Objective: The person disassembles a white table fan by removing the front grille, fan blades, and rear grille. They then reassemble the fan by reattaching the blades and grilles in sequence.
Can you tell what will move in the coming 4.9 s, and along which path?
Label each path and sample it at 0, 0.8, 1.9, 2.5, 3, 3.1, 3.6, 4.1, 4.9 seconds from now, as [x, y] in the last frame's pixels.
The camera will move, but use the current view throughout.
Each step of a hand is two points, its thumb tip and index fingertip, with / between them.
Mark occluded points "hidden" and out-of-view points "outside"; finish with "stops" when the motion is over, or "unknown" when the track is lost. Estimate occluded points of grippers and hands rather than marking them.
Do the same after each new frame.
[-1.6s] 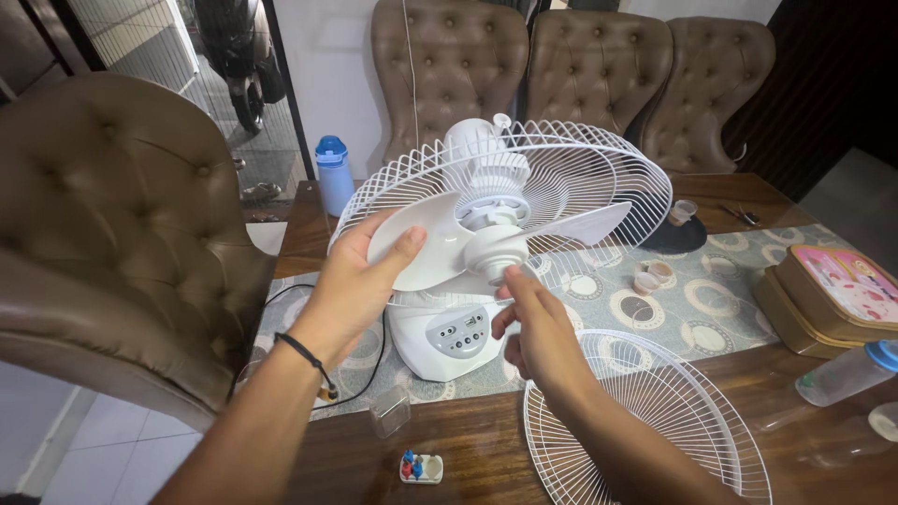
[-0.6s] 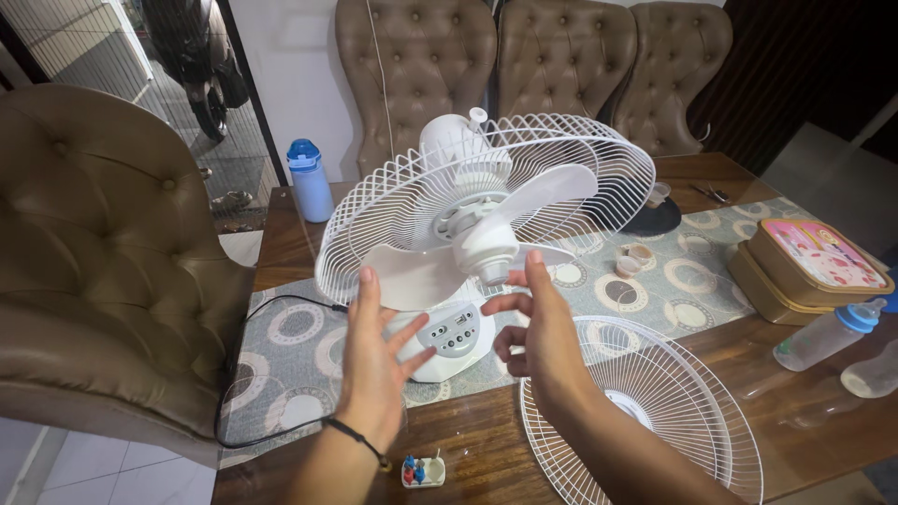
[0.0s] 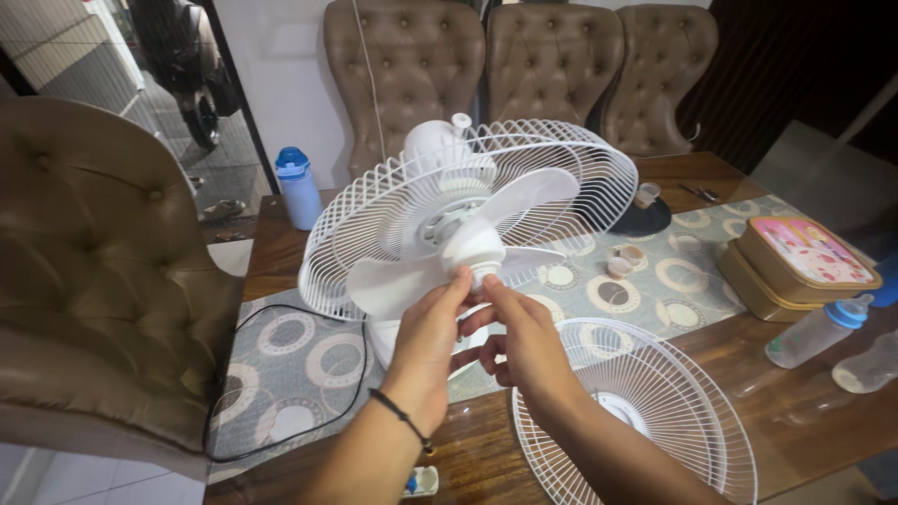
white blade cap: [481, 278] [473, 280] [471, 278] [479, 284] [485, 285] [480, 288] [475, 297] [484, 418] [489, 489]
left hand: [461, 272]/[484, 288] [484, 279]/[484, 282] [479, 270]/[452, 285] [442, 278]/[460, 281] [482, 274]/[484, 283] [486, 274]/[486, 277] [483, 281]/[453, 296] [503, 422]/[470, 422] outside/[493, 463]
right hand: [491, 279]/[469, 308] [485, 296]/[496, 267] [502, 272]/[489, 281] [503, 291]/[502, 284] [504, 289]/[503, 276] [500, 287]/[502, 271] [498, 292]/[484, 296] [525, 402]/[529, 391] outside/[564, 496]

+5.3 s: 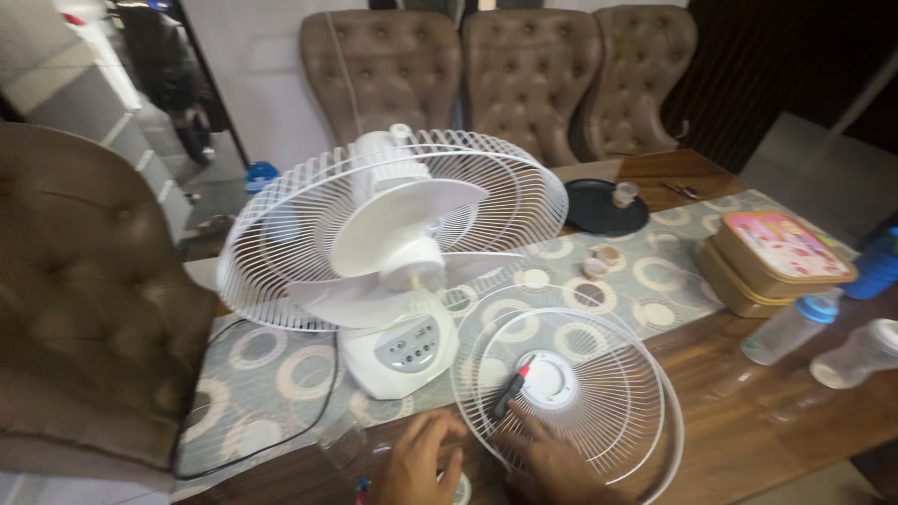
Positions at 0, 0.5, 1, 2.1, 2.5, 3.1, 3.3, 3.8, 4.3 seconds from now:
white three-blade fan propeller: [408, 260] [408, 260] [403, 251] [564, 421] [561, 426] [540, 430] stops
left hand: [458, 453]/[459, 434] [385, 300]/[306, 227] [391, 288]/[364, 246] [387, 401]/[391, 370] [406, 310]/[400, 295] [339, 272]/[329, 249] [283, 230]/[216, 162] [285, 202]/[300, 154] [267, 198]/[287, 152]
right hand: [510, 480]/[490, 435] [414, 329]/[447, 252] [410, 302]/[422, 231] [583, 443]/[569, 408] [584, 473]/[558, 428] [399, 233]/[385, 272] [397, 230]/[368, 274] [395, 218]/[355, 258] [378, 218]/[368, 262]

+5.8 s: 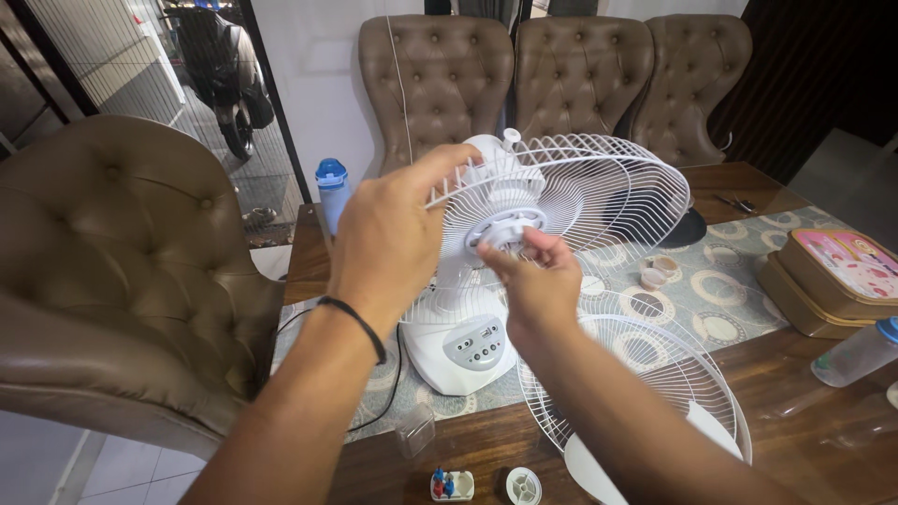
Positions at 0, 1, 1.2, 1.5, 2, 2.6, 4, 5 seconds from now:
rear wire grille with open hub: [507, 229] [504, 231] [503, 232] [504, 231] [504, 233] [504, 236] [507, 245] [628, 358]
white grille lock nut: [509, 236] [505, 240] [503, 240] [503, 239] [504, 241] [504, 242] [501, 258] [614, 400]
left hand: [440, 197]/[471, 147] [439, 188]/[465, 139] [429, 199]/[459, 153] [429, 204]/[452, 157] [437, 196]/[456, 150] [432, 199]/[455, 152] [425, 205]/[447, 159] [543, 335]/[545, 309]
right hand: [493, 245]/[523, 229] [491, 264]/[545, 239] [541, 234]/[501, 260] [514, 234]/[516, 240] [535, 232]/[498, 257] [533, 233]/[506, 253] [492, 285]/[503, 277] [629, 412]/[647, 390]

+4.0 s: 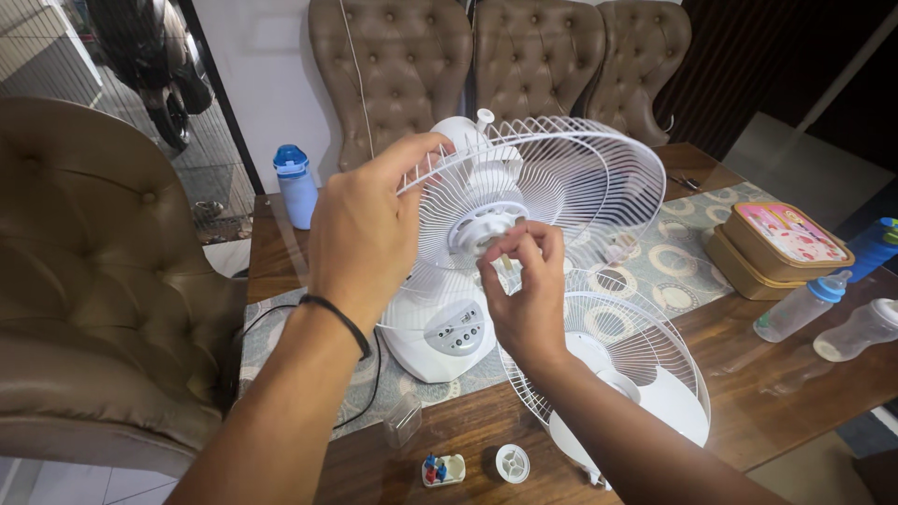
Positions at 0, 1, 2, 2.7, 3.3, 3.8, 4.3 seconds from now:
rear wire grille with open hub: [491, 224] [603, 326] [602, 357] stops
white grille lock nut: [488, 237] [572, 364] [585, 373] [587, 372] [610, 382] [616, 355] [621, 329]
left hand: [420, 184]/[441, 136] [539, 310]/[538, 284] [522, 357]/[502, 352] [498, 465]/[505, 459] [512, 467]/[519, 460] [544, 435]/[521, 421] [566, 379]/[527, 368]
right hand: [483, 265]/[495, 255] [615, 376]/[630, 353] [634, 368]/[621, 355] [609, 394]/[614, 356] [607, 417]/[616, 383] [601, 441]/[611, 414] [715, 428]/[757, 434]

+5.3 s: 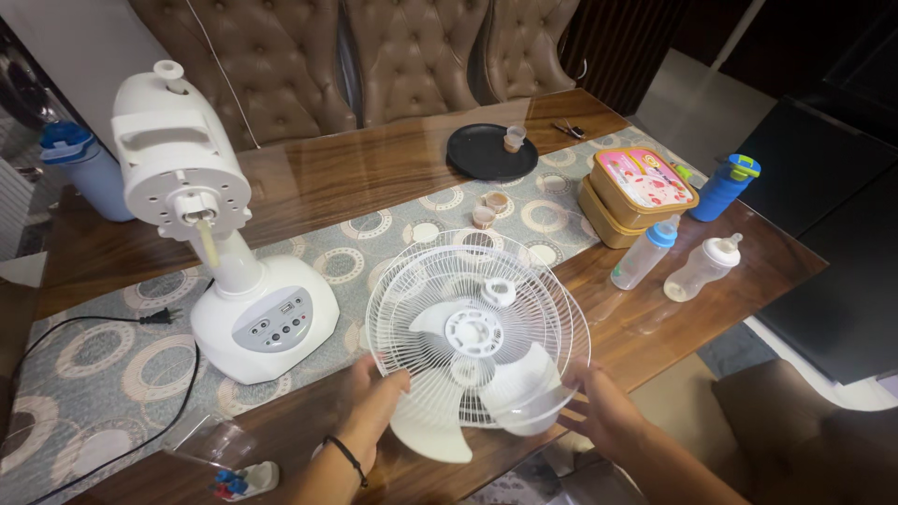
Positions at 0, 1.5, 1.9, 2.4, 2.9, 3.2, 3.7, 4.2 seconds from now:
white three-blade fan propeller: [473, 372] [414, 344] stops
rear wire grille with open hub: [474, 331] [366, 314] [281, 248] [265, 273] [299, 229] [281, 212] [272, 189] [275, 185]
white grille lock nut: [498, 292] [546, 292] [475, 338] [369, 415] stops
front wire grille with solid hub: [484, 325] [490, 350] stops
left hand: [405, 381]/[384, 357] [119, 342]/[149, 293] outside outside outside outside outside outside
right hand: [568, 376]/[571, 367] [533, 302]/[555, 290] [446, 355]/[477, 334] [415, 280]/[428, 251] [352, 257]/[357, 245] [339, 232]/[345, 223] [329, 192]/[333, 184] [330, 188]/[336, 182]

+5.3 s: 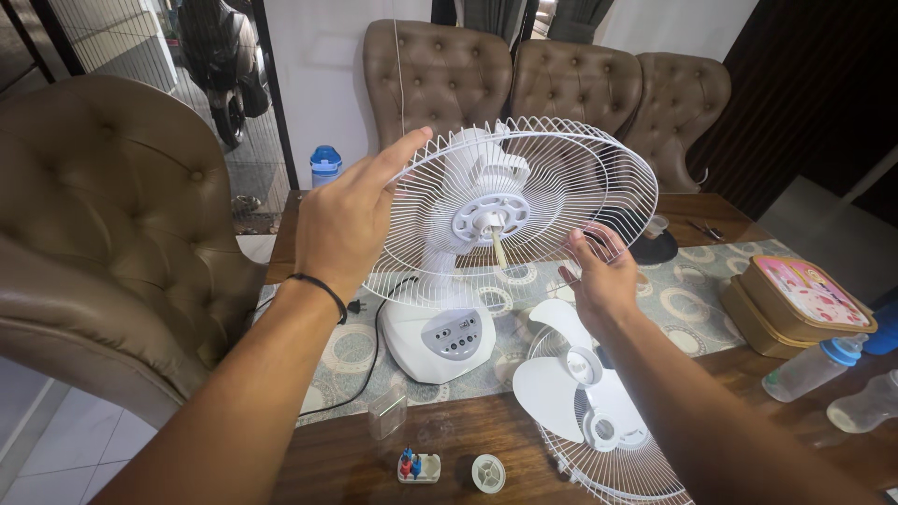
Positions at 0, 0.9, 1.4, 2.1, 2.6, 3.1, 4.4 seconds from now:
rear wire grille with open hub: [491, 217] [490, 218] [495, 230] [525, 299] [533, 308] [543, 326] [560, 314]
white table fan body: [439, 288] [439, 288] [445, 289] [439, 275] [439, 274] [441, 272] [439, 266]
left hand: [390, 179]/[422, 131] [463, 80]/[471, 89] [521, 174]/[528, 175] [505, 203]/[512, 185] [508, 175]/[501, 167] [509, 145]/[504, 168] [484, 116]/[480, 115]
right hand: [574, 235]/[582, 229] [573, 230]/[582, 227] [576, 234]/[601, 233] [554, 211]/[502, 215] [587, 249]/[521, 249] [591, 269]/[531, 272] [602, 246]/[555, 260]

